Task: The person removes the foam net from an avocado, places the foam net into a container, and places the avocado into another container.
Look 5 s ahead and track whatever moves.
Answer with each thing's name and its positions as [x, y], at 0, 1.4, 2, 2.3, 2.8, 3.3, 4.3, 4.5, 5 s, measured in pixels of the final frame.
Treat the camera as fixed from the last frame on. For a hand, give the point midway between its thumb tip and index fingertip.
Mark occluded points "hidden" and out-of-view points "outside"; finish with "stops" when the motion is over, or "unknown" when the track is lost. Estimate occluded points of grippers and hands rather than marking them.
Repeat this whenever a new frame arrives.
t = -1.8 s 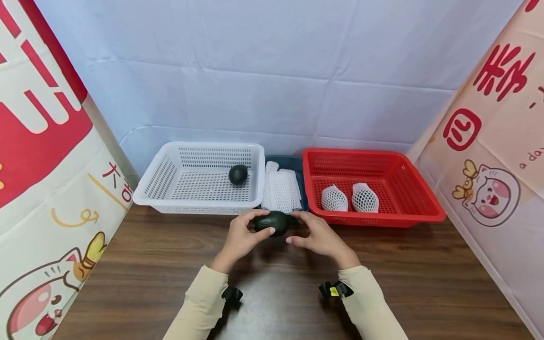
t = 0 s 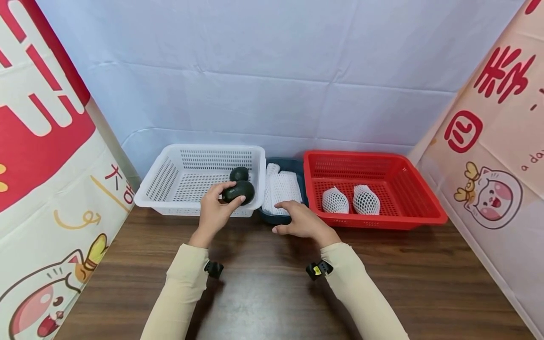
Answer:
dark green avocado: [239, 193] [217, 189] stops
left hand: [246, 191] [250, 193] [255, 198] [262, 202] [269, 203] [286, 206] [307, 214] [310, 216] [316, 215]
right hand: [281, 217] [273, 215] [281, 214] [287, 209] [299, 202] [312, 199] [329, 199] stops

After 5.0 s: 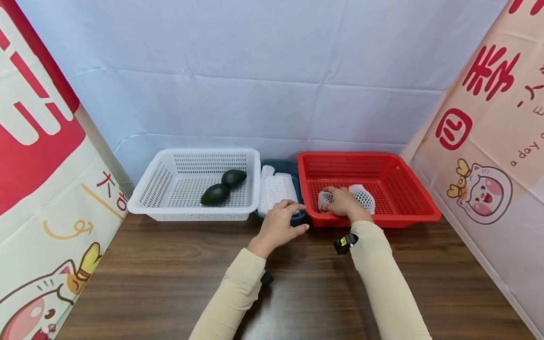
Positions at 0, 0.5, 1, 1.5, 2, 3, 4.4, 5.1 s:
dark green avocado: [327, 199] [326, 199] [326, 200] [326, 200] [326, 200] [326, 190] [322, 188] [318, 195]
white foam net sleeve: [326, 198] [325, 199] [325, 199] [323, 200] [323, 200] [325, 189] [320, 187] [317, 194]
left hand: [312, 216] [315, 212] [321, 211] [321, 212] [321, 212] [313, 203] [302, 202] [295, 210]
right hand: [329, 198] [327, 199] [327, 199] [326, 201] [326, 201] [328, 189] [329, 187] [325, 194]

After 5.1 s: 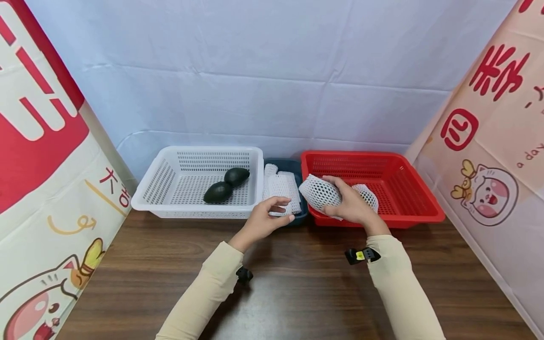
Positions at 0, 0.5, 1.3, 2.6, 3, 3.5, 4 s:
dark green avocado: [321, 195] [317, 200] [304, 215] [285, 237] [283, 240] [283, 242] [282, 245]
white foam net sleeve: [320, 194] [315, 199] [302, 215] [284, 237] [282, 240] [282, 242] [281, 245]
left hand: [297, 209] [291, 214] [284, 213] [283, 230] [282, 232] [282, 233] [281, 238]
right hand: [328, 194] [322, 200] [314, 214] [295, 235] [294, 237] [294, 239] [294, 242]

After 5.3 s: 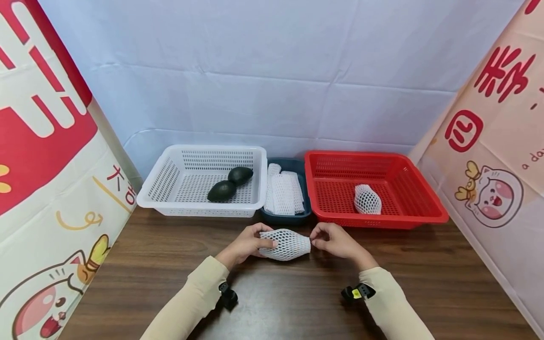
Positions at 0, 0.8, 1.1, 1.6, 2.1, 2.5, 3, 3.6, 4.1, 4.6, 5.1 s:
left hand: [281, 239] [282, 240] [281, 240] [281, 241] [277, 239] [274, 239] [272, 241] [274, 236] [291, 243] stops
right hand: [319, 242] [312, 245] [308, 248] [308, 246] [309, 245] [310, 244] [311, 246] [310, 242] [307, 242] stops

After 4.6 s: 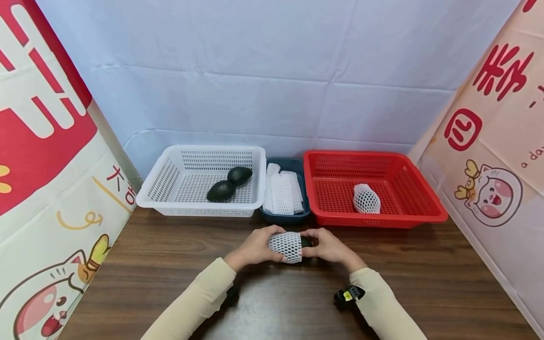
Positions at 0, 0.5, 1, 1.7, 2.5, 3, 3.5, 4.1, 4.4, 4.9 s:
dark green avocado: [292, 246] [292, 248] [294, 246] [298, 246] [303, 245] [308, 245] [307, 243] [317, 242] [320, 241] [327, 238]
white foam net sleeve: [283, 246] [282, 248] [279, 246] [278, 247] [271, 248] [263, 246] [265, 243] [271, 224] [274, 217] [281, 203]
left hand: [292, 246] [290, 246] [286, 245] [280, 245] [272, 246] [265, 244] [264, 240] [270, 223] [274, 216] [282, 205]
right hand: [305, 242] [304, 243] [304, 242] [308, 242] [314, 240] [318, 240] [319, 239] [329, 237] [332, 237] [338, 235]

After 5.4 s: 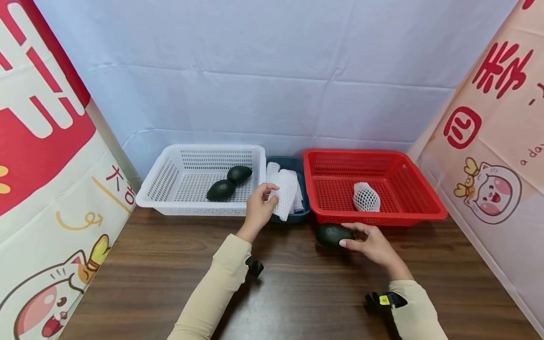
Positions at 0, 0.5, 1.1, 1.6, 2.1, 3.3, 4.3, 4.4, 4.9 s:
dark green avocado: [335, 236] [342, 235] [343, 236] [344, 237] [344, 238] [322, 235] [302, 232] [301, 232] [296, 231]
white foam net sleeve: [286, 195] [289, 189] [290, 195] [294, 185] [298, 188] stops
left hand: [284, 193] [290, 188] [293, 186] [296, 178] [298, 181] [290, 214] [290, 224] [292, 225] [297, 227]
right hand: [346, 234] [354, 233] [355, 234] [355, 234] [355, 236] [335, 232] [316, 229] [315, 229] [309, 230]

